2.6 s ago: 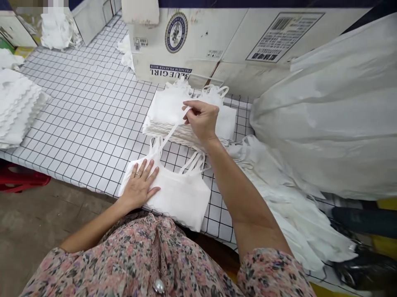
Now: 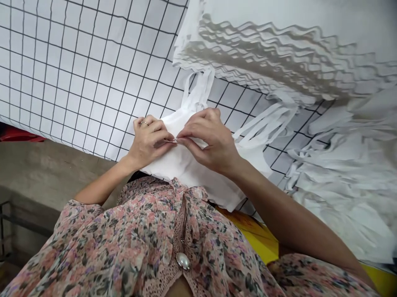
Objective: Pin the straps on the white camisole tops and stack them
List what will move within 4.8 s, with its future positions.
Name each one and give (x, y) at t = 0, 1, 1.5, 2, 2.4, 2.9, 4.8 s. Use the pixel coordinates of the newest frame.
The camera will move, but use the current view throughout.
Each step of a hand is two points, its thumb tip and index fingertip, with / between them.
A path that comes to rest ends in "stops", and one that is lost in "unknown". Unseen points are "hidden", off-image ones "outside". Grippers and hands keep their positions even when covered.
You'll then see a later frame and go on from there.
white camisole top: (197, 167) (195, 166) (195, 166) (195, 167) (194, 169) (199, 160) (192, 147)
right hand: (176, 137)/(178, 140) (177, 139)/(178, 142) (176, 141)/(177, 143) (177, 141)/(178, 143) (180, 138)/(182, 146) (196, 103)/(213, 105) (285, 92)/(280, 101)

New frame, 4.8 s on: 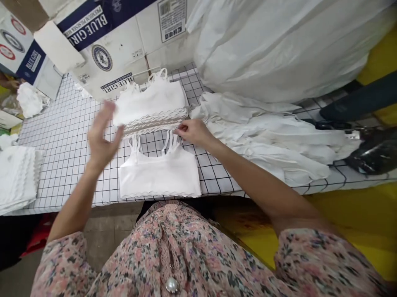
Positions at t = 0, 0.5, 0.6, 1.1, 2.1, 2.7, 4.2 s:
white camisole top: (160, 173) (165, 173) (165, 172) (170, 167) (163, 174) (158, 172) (162, 173)
left hand: (122, 127)/(115, 107) (175, 129)/(175, 137) (181, 123)/(178, 136) (195, 126)/(189, 132) (188, 133)/(179, 142) (190, 90)/(184, 98) (177, 142)/(176, 150)
right hand: (174, 132)/(178, 135) (178, 131)/(177, 134) (177, 134)/(176, 139) (186, 118)/(184, 129) (181, 159)/(174, 149) (174, 189)/(166, 168) (174, 149)/(165, 144)

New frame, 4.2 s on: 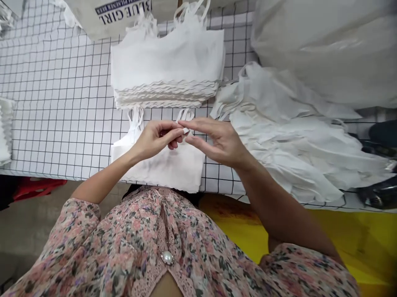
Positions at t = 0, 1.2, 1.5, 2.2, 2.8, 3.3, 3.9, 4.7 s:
white camisole top: (161, 164) (165, 169) (168, 168) (169, 163) stops
left hand: (193, 132)/(185, 139) (170, 155)/(168, 151) (170, 154)/(171, 157) (171, 155)/(172, 160) stops
right hand: (183, 138)/(173, 127) (175, 153)/(176, 157) (180, 155)/(178, 157) (177, 159)/(174, 165) (177, 161)/(174, 163) (178, 159)/(174, 163) (179, 161)/(171, 164) (177, 157)/(177, 161)

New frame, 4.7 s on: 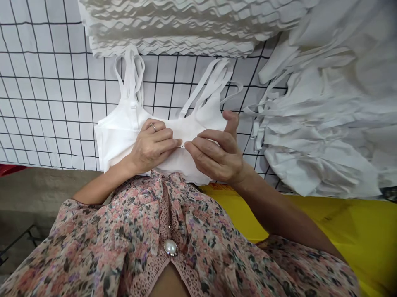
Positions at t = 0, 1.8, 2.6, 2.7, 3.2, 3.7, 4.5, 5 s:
white camisole top: (174, 151) (165, 150) (168, 153) (166, 152) (162, 150) (160, 156) (164, 156) (162, 153)
left hand: (178, 143)/(179, 145) (176, 135)/(179, 134) (151, 139)/(154, 132) (136, 149)/(138, 142) (108, 157)/(108, 154) (103, 152)/(99, 144) (138, 151)/(120, 124) (143, 153)/(124, 127)
right hand: (189, 146)/(187, 151) (197, 120)/(205, 118) (224, 128)/(218, 129) (210, 155)/(212, 150) (204, 164)/(201, 165) (193, 171)/(195, 166) (186, 134)/(181, 115) (130, 53)/(125, 64)

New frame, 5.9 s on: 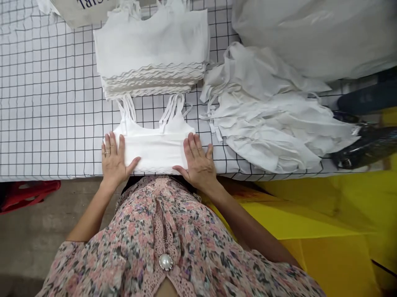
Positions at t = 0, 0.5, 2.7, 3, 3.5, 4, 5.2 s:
white camisole top: hidden hidden outside outside (245, 32) (208, 10) outside
left hand: (139, 158)/(121, 134) (153, 158)/(145, 133) outside outside unknown
right hand: (176, 163)/(187, 137) (214, 136)/(206, 126) outside unknown

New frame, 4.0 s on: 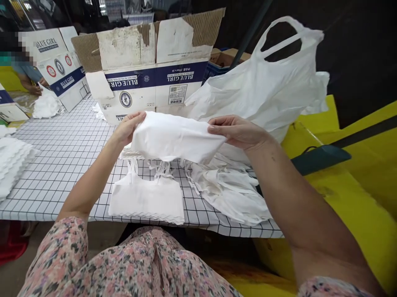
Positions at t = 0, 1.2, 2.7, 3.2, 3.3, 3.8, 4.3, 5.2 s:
white camisole top: (176, 138) (163, 133) (166, 134) (161, 138) (160, 138) (156, 141) (154, 182) (157, 200)
left hand: (149, 113)/(144, 121) (153, 112)/(156, 117) (112, 115)/(117, 120) unknown
right hand: (209, 129)/(208, 131) (165, 104)/(170, 111) unknown

